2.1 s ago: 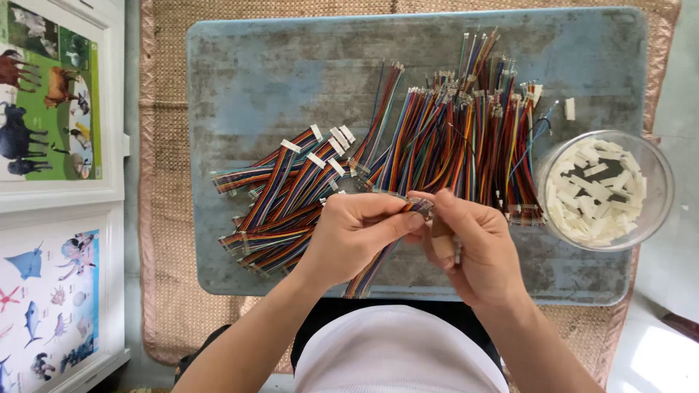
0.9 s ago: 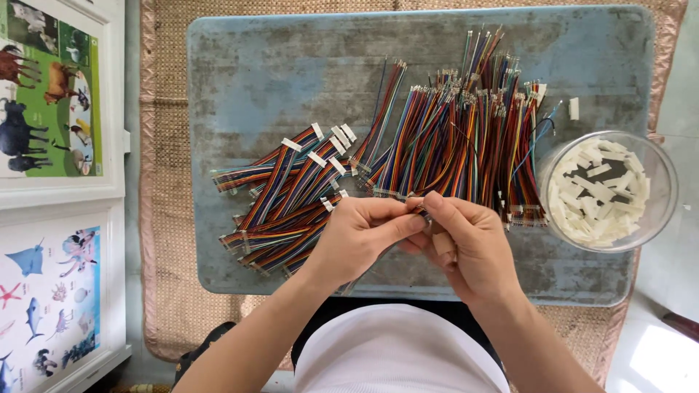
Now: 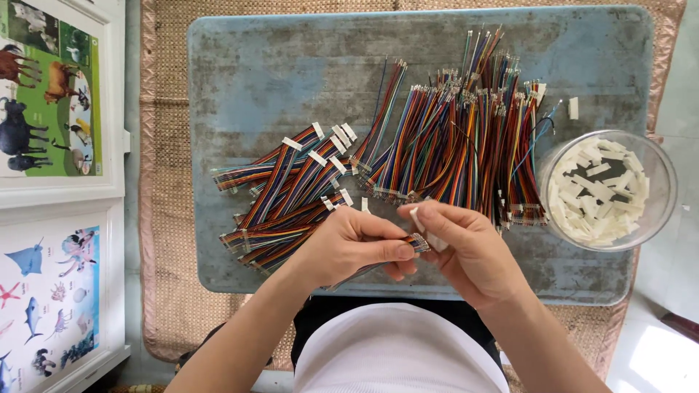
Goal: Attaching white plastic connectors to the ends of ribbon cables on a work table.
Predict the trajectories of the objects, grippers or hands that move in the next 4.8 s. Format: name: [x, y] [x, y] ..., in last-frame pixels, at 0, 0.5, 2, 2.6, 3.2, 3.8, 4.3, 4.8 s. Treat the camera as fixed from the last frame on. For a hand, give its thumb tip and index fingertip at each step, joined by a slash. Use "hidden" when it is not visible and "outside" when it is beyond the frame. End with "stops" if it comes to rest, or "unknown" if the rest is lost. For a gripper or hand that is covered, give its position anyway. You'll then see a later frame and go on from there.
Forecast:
rainbow ribbon cable: [366, 265] [348, 265] [343, 251] [342, 249] [340, 247] [343, 248] [348, 243] [359, 228]
white plastic connector: [417, 218] [415, 229] [415, 239] [414, 234] [414, 225] [408, 236] [416, 232] [417, 224]
white plastic connector: hidden [414, 264] hidden [372, 265] stops
handful of white connectors: [436, 240] hidden hidden [450, 233] [451, 231] [444, 240] [453, 231] [453, 226]
left hand: [410, 254]/[417, 253] [403, 249]/[407, 253] [395, 249]/[400, 255] [397, 245]/[402, 252] [400, 238]/[402, 249] [393, 239]/[394, 254] [400, 234]/[409, 240] [394, 230]/[386, 242]
right hand: [420, 213]/[406, 209] [424, 236]/[412, 217] [421, 246]/[413, 222] [419, 239]/[411, 220] [415, 233]/[413, 218] [407, 244]/[408, 230] [413, 235]/[415, 221] [415, 227]/[417, 215]

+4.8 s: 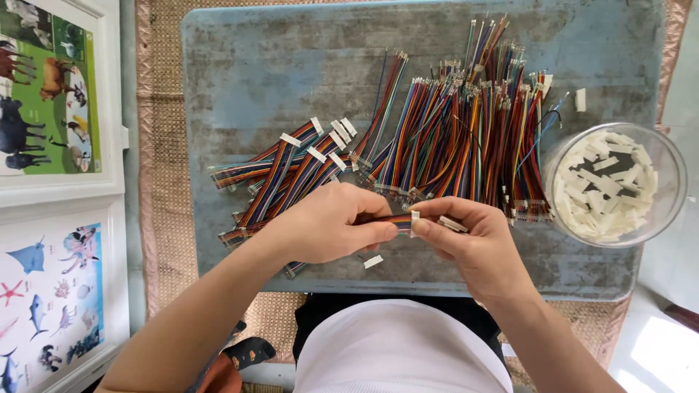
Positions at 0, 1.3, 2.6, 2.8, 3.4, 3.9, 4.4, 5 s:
rainbow ribbon cable: [355, 229] hidden [340, 252] stops
rainbow ribbon cable: hidden hidden [389, 151] [388, 180] [387, 216] [384, 223] [377, 229] [361, 220]
white plastic connector: [415, 224] [368, 222] stops
handful of white connectors: [452, 224] hidden hidden hidden hidden [452, 193] [446, 188] [440, 183]
left hand: [391, 229]/[384, 242] [373, 178]/[367, 183] [384, 94]/[403, 94] [419, 118]/[429, 123] [426, 180]/[433, 179] [425, 186]/[432, 187] [424, 191]/[431, 192] [405, 182]/[412, 186]
right hand: [414, 226]/[415, 212] [437, 196]/[424, 180] [406, 222]/[400, 219] [434, 172]/[429, 192] [442, 140]/[429, 160] [437, 139]/[429, 178] [428, 148]/[408, 173] [437, 177]/[421, 147]

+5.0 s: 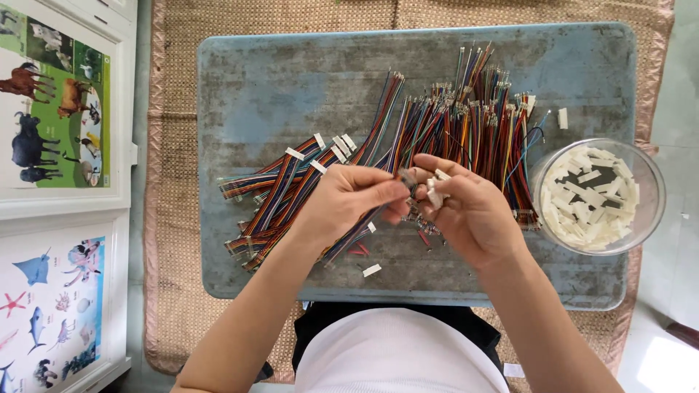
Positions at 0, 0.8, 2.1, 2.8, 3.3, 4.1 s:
rainbow ribbon cable: [363, 224] [350, 226] [347, 234] [340, 232] stops
handful of white connectors: [436, 191] [427, 210] [431, 218] [446, 226] stops
left hand: [403, 188]/[410, 192] [399, 195]/[406, 200] [403, 220]/[410, 220] [401, 224]/[401, 229] stops
right hand: [433, 185]/[418, 158] [424, 195]/[412, 180] [410, 208]/[399, 184] [422, 213]/[414, 198] stops

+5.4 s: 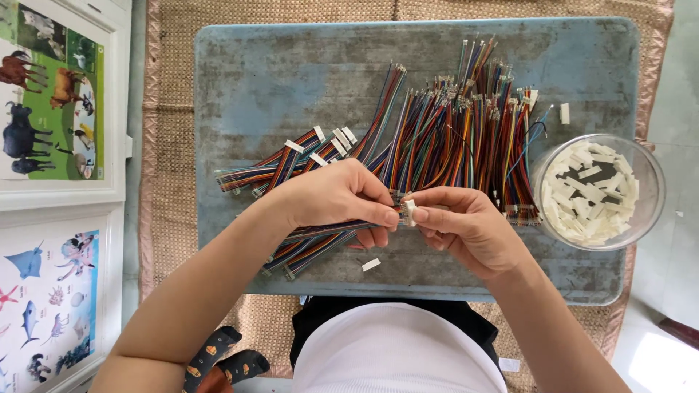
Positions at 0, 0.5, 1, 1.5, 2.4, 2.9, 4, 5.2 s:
rainbow ribbon cable: [336, 227] [339, 230] [336, 228] [341, 223] [343, 223] [301, 219] [281, 218] [281, 218]
rainbow ribbon cable: hidden hidden hidden hidden hidden hidden [414, 131] [387, 221]
white plastic connector: [411, 212] [411, 219] [411, 212] [409, 204] [407, 210] [345, 200] [350, 220] hidden
handful of white connectors: hidden hidden hidden [443, 210] [439, 214] [457, 208] [424, 220] hidden
left hand: [397, 222]/[398, 227] [395, 228]/[399, 232] [396, 219]/[401, 221] [399, 217]/[399, 224] [386, 218]/[377, 234] [334, 201]/[337, 217] [398, 161]/[398, 164] [432, 185]/[432, 197]
right hand: [417, 216]/[409, 201] [414, 223]/[408, 207] [419, 217]/[411, 201] [410, 212]/[410, 201] [405, 214]/[407, 205] [436, 173]/[428, 171] [406, 185]/[390, 186] [445, 167]/[424, 179]

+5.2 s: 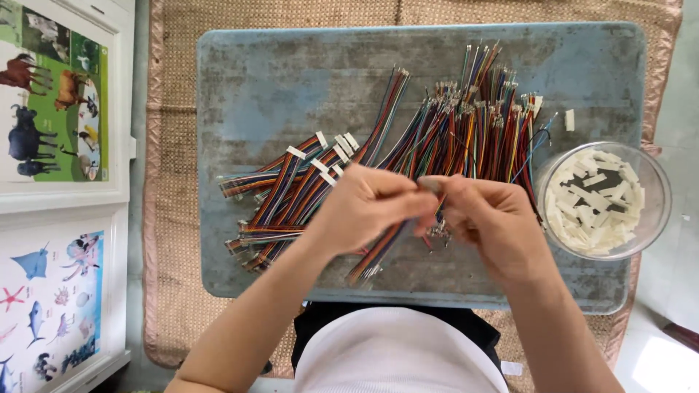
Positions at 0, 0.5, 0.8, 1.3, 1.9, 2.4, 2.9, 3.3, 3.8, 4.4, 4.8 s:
rainbow ribbon cable: [391, 234] [381, 246] [385, 242] [382, 243] [379, 246] [382, 244] [378, 247] [378, 233] [359, 240] [356, 249] [350, 254]
white plastic connector: hidden hidden hidden hidden hidden hidden hidden hidden [429, 209] [405, 219] [418, 231]
left hand: [437, 199]/[437, 211] [429, 215]/[432, 220] [428, 215]/[431, 224] [425, 213]/[429, 217] [424, 218]/[426, 230] [424, 219]/[427, 228] [419, 224]/[426, 230] [421, 214]/[427, 215] [401, 215]/[408, 217] [403, 243]/[413, 239] [400, 248]/[404, 249]
right hand: [449, 180]/[428, 191] [438, 184]/[428, 188] [441, 183]/[424, 194] [433, 185]/[417, 189] [426, 186]/[410, 190] [438, 189]/[418, 199] [425, 193]/[407, 189] [431, 187]/[412, 190] [432, 210]/[421, 184] [413, 227]/[405, 214] [427, 231]/[417, 222]

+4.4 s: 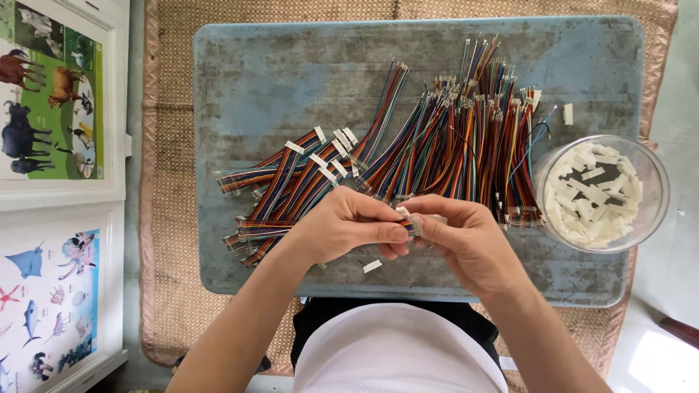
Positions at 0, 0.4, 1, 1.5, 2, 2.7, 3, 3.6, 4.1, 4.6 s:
white plastic connector: [404, 213] [417, 224] [415, 223] [415, 222] [412, 222] [409, 221] [405, 211] stops
left hand: [402, 236]/[412, 232] [400, 240]/[403, 242] [402, 236]/[402, 240] [401, 235]/[401, 239] [399, 236]/[402, 236] [402, 237]/[402, 234] [401, 226]/[403, 231] [395, 229]/[395, 246] [389, 217]/[390, 233] [386, 214]/[392, 223]
right hand: [412, 221]/[404, 208] [427, 225]/[416, 216] [423, 224]/[412, 213] [421, 226]/[414, 215] [413, 226]/[412, 219] [412, 225]/[411, 221] [405, 217]/[406, 211] [405, 220]/[404, 213] [401, 213]/[401, 206] [406, 217]/[404, 210]

